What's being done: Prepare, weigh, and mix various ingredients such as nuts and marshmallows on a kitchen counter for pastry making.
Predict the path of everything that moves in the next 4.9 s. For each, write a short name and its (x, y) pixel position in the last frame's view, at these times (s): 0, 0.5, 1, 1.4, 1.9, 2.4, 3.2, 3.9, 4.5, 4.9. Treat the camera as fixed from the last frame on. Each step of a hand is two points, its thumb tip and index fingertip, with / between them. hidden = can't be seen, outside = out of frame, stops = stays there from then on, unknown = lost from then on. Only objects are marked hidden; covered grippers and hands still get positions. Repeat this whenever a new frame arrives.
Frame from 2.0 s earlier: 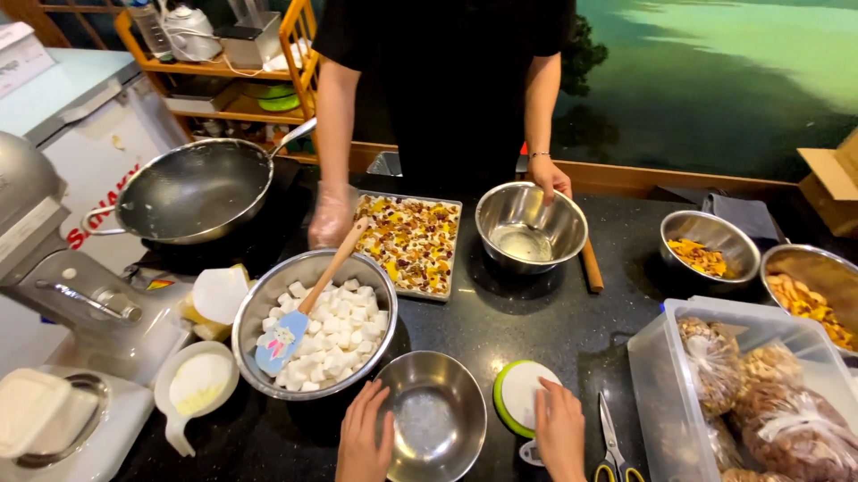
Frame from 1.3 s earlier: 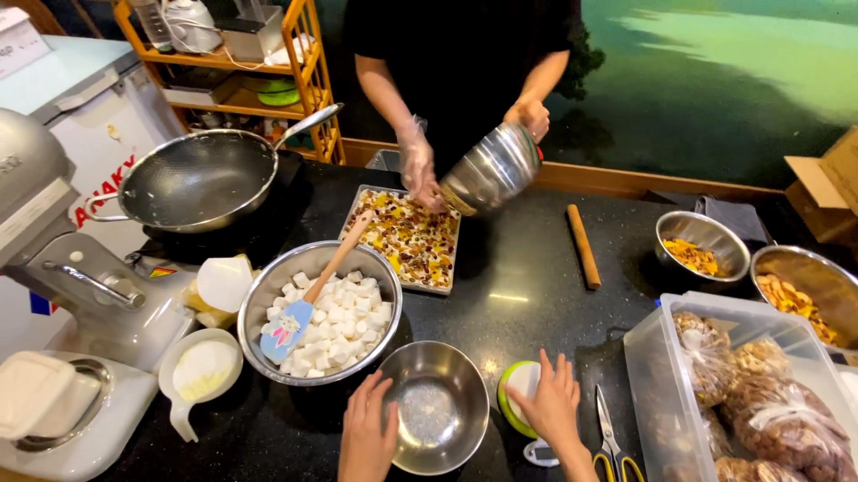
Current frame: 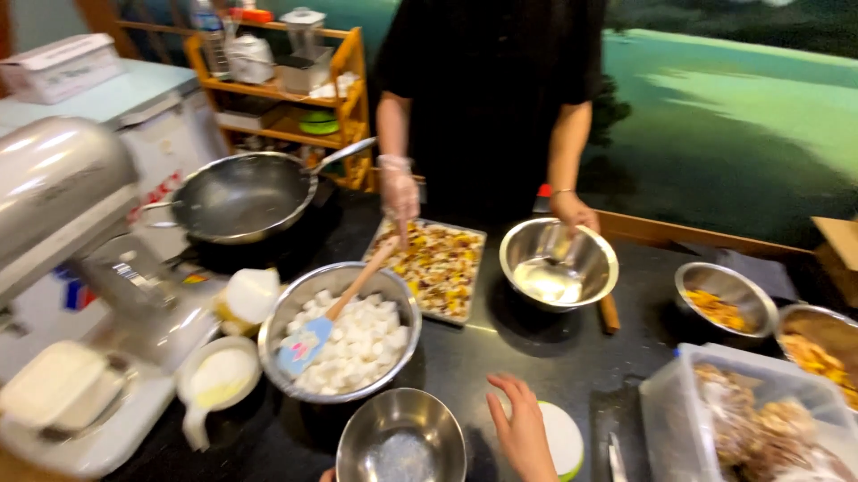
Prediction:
small empty steel bowl: (383, 438) (448, 412) (441, 406) stops
right hand: (490, 398)/(488, 379) (508, 311)/(498, 289) (472, 262)/(447, 187) (470, 322)/(434, 272) (436, 364)/(425, 330) (500, 319)/(482, 310) outside outside outside outside

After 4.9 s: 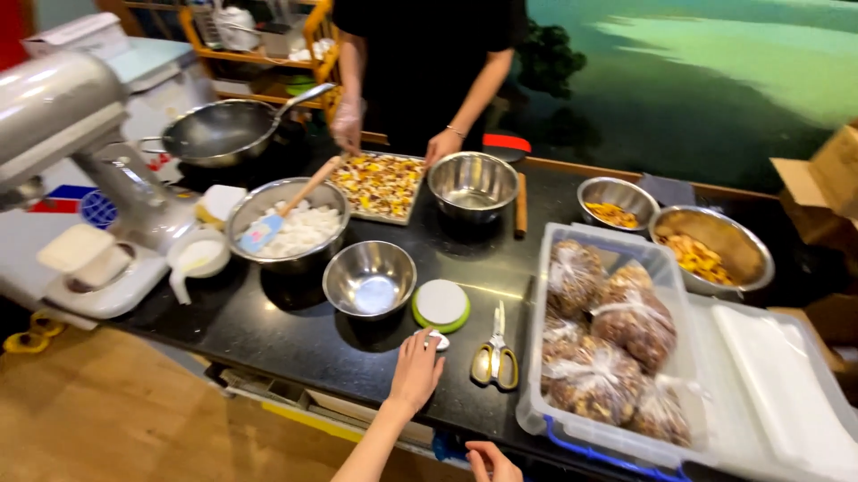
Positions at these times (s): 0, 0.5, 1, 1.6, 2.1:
left hand: (442, 357)/(440, 342) (227, 344)/(226, 338) (192, 297)/(173, 285) (75, 264)/(57, 258) (178, 243)/(180, 234)
right hand: (470, 444)/(463, 448) (388, 379)/(379, 377) (264, 357)/(274, 349) (280, 322)/(282, 307) unknown

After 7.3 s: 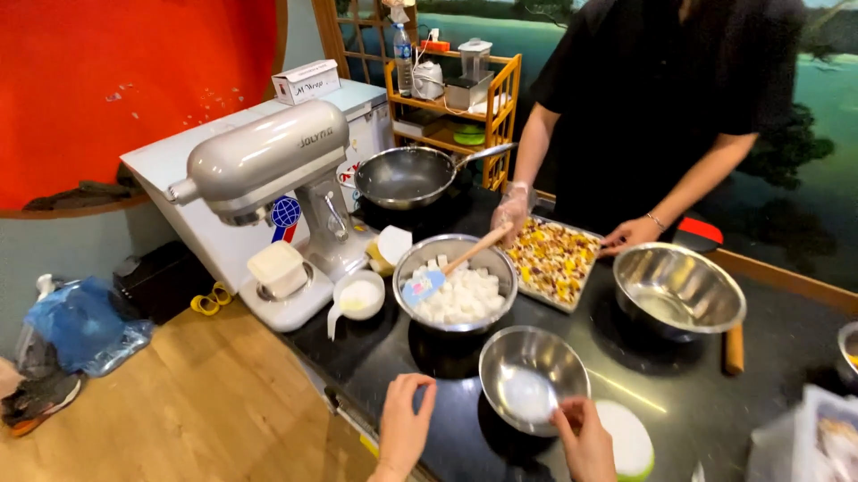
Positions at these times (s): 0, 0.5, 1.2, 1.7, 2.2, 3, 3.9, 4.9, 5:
left hand: (429, 386)/(433, 385) (422, 327)/(423, 336) (353, 319)/(327, 287) (367, 321)/(346, 290) (424, 360)/(429, 349) outside outside outside/(576, 463) outside/(576, 463)

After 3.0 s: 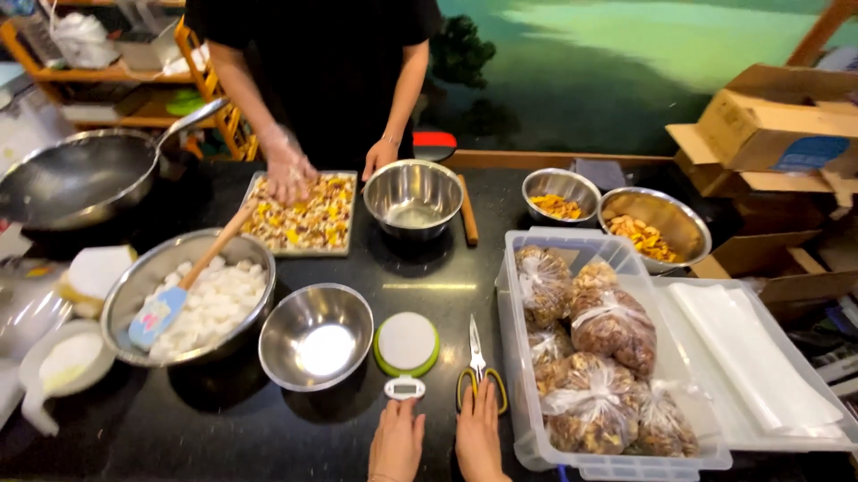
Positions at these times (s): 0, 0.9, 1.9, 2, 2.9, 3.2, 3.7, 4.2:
small empty steel bowl: (316, 336) (316, 336) (316, 336) (316, 336) (316, 336) (316, 336) (320, 334) (377, 316)
left hand: (424, 418)/(418, 405) (423, 418)/(423, 385) (412, 412)/(386, 385) (411, 416)/(386, 385) (410, 416)/(388, 387) (387, 406)/(376, 387) (319, 380)/(320, 373) (372, 366)/(372, 353)
right hand: (462, 415)/(469, 386) (451, 416)/(440, 383) (452, 389)/(449, 362) (450, 384)/(446, 360) (406, 381)/(427, 345) (433, 391)/(432, 372) (449, 395)/(438, 386) (448, 392)/(438, 385)

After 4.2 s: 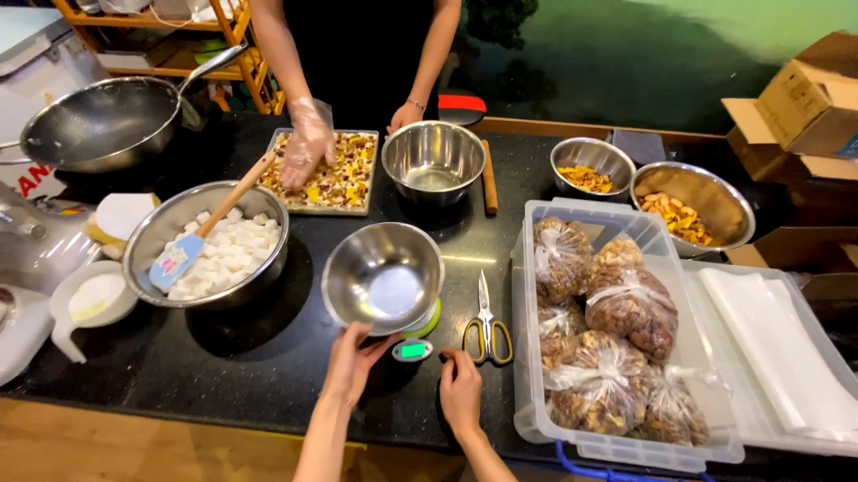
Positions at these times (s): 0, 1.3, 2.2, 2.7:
small empty steel bowl: (383, 278) (404, 287) stops
left hand: (373, 328)/(375, 315) (350, 352)/(356, 347) stops
right hand: (451, 361)/(442, 353) (448, 361)/(440, 350) (436, 368)/(426, 351) (430, 366)/(428, 352)

